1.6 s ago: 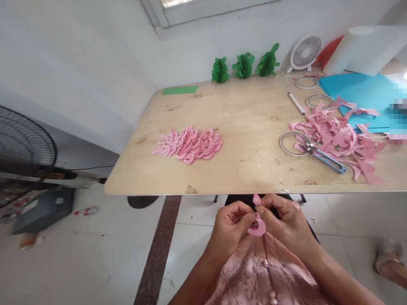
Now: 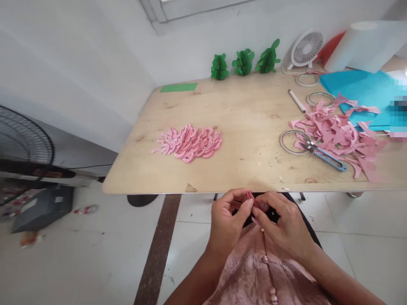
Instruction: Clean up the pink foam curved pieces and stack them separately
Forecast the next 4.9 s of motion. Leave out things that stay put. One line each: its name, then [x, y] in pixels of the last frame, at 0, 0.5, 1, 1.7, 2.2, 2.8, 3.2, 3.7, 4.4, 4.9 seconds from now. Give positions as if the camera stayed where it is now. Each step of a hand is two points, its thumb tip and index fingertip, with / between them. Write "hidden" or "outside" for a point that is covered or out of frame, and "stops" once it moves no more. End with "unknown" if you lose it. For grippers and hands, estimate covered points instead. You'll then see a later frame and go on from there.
layered pink foam curved piece: [252, 202] [259, 218] [257, 215] [255, 215] [253, 215] [253, 215] [255, 215] [256, 219] [260, 219] [258, 215]
left hand: [252, 201]/[253, 196] [251, 201]/[253, 196] [252, 201]/[253, 197] [253, 202]/[254, 197] [251, 203]/[254, 197] [248, 202]/[252, 193] [247, 201]/[251, 193] [248, 202]/[253, 195] [254, 207]/[260, 204] [253, 203]/[259, 203]
right hand: [256, 208]/[255, 212] [254, 206]/[251, 215] [253, 208]/[253, 216] [254, 207]/[252, 216] [254, 205]/[253, 218] [258, 207]/[254, 218] [259, 205]/[255, 215] [258, 205]/[257, 214] [262, 203]/[259, 209] [261, 203]/[257, 209]

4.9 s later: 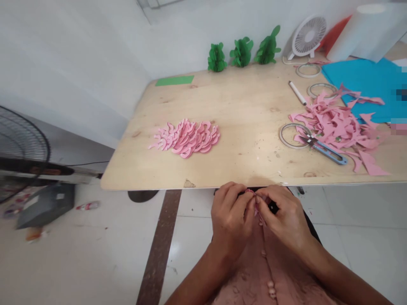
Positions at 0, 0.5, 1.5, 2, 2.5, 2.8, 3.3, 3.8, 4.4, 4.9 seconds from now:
left hand: [251, 198]/[258, 198] [251, 197]/[259, 196] [243, 195]/[247, 196] [231, 176]/[236, 173] [239, 182]/[243, 181] [241, 188]/[241, 193] [236, 184]/[237, 180] [242, 164]/[247, 170] [251, 186]/[254, 181] [257, 195]/[257, 193]

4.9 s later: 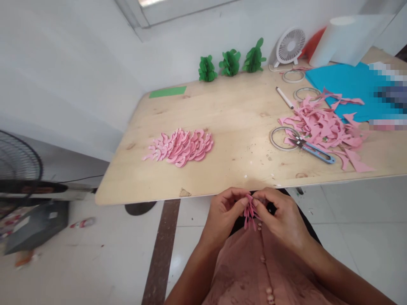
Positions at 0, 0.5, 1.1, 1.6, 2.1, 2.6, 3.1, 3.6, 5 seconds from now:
layered pink foam curved piece: [250, 211] [255, 221] [254, 215] [254, 220] [253, 223] [253, 224] [249, 217] [250, 216] [252, 211]
left hand: [250, 200]/[251, 197] [251, 200]/[247, 204] [248, 199]/[246, 200] [245, 197]/[243, 201] [243, 198]/[241, 205] [243, 200]/[246, 196] [251, 209]/[251, 197] [249, 208]/[249, 197] [252, 208]/[253, 197]
right hand: [255, 200]/[252, 208] [254, 201]/[250, 211] [253, 206]/[253, 214] [250, 210]/[245, 217] [249, 216]/[243, 217] [248, 216]/[244, 218] [249, 211]/[242, 214] [250, 205]/[242, 212] [254, 202]/[243, 205]

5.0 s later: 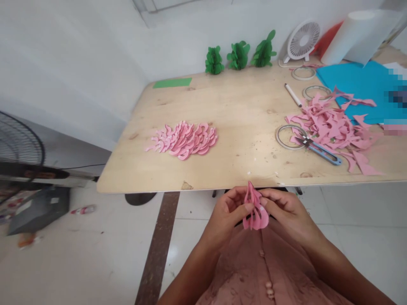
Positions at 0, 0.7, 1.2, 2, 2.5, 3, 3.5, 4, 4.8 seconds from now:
layered pink foam curved piece: [256, 208] [255, 204] [255, 203] [251, 194] [251, 190] [250, 192] [250, 192] [250, 192] [246, 189]
left hand: [256, 205]/[256, 193] [257, 202]/[257, 193] [256, 200]/[255, 194] [251, 193]/[244, 186] [252, 193]/[245, 188] [254, 195]/[247, 189] [255, 195]/[248, 191] [253, 197]/[247, 192] [249, 194]/[242, 191]
right hand: [258, 198]/[246, 201] [260, 199]/[255, 210] [260, 198]/[251, 205] [261, 198]/[257, 202] [258, 198]/[256, 203] [261, 196]/[258, 203] [261, 197]/[258, 204] [259, 198]/[255, 201] [261, 196]/[256, 201]

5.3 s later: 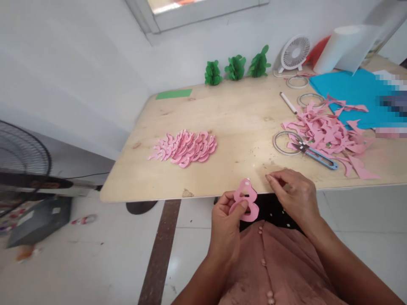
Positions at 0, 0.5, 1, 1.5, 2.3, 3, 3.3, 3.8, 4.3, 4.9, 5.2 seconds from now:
layered pink foam curved piece: [246, 201] [252, 204] [252, 214] [252, 213] [254, 215] [252, 211] [250, 214] [251, 215] stops
left hand: [249, 200]/[243, 199] [254, 203]/[250, 201] [250, 198]/[253, 199] [250, 200]/[253, 198] [249, 203]/[254, 204] stops
right hand: [271, 176]/[269, 181] [258, 194]/[254, 181] [259, 200]/[252, 187] [259, 201]/[255, 206] [258, 200]/[254, 203] [261, 197]/[258, 202] [272, 180]/[270, 184] [271, 184]/[265, 182] [255, 201]/[257, 211] stops

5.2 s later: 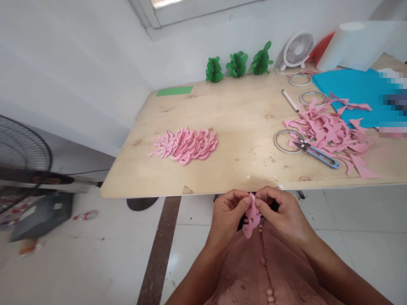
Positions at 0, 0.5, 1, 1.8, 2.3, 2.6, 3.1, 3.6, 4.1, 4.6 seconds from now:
layered pink foam curved piece: [252, 214] [254, 215] [256, 211] [253, 203] [254, 209] [254, 213] [253, 212] [253, 212] [255, 204] [250, 197]
left hand: [253, 197]/[251, 201] [253, 198]/[253, 200] [255, 209]/[255, 205] [249, 202]/[249, 201] [251, 202]/[251, 201] [255, 201]/[250, 200] [248, 194]/[247, 195] [245, 192]/[246, 197] [252, 201]/[251, 206] [247, 198]/[248, 202]
right hand: [256, 200]/[255, 209] [256, 198]/[256, 206] [257, 193]/[258, 201] [255, 202]/[258, 213] [254, 206]/[258, 217] [252, 207]/[253, 216] [253, 207]/[259, 217] [254, 206]/[257, 215] [255, 200]/[258, 211] [254, 202]/[253, 211]

